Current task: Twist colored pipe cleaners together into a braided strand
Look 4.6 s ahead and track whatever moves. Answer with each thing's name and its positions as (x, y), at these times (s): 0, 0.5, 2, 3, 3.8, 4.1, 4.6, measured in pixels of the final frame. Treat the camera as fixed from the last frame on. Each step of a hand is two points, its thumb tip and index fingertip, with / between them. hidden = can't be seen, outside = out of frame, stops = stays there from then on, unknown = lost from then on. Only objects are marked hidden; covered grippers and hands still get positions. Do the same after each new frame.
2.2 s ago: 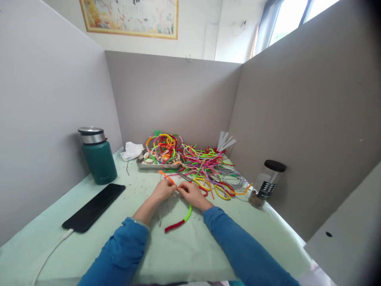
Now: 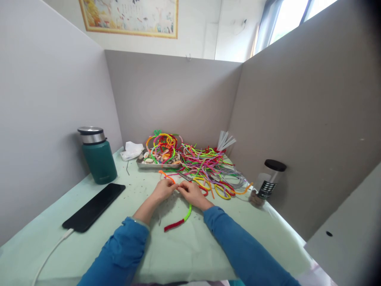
left hand: (177, 185)/(172, 191) (176, 185)/(171, 190) (177, 184)/(176, 185) (177, 184)/(179, 184) (177, 184)/(179, 185) (175, 184)/(178, 183) (175, 184)/(176, 185)

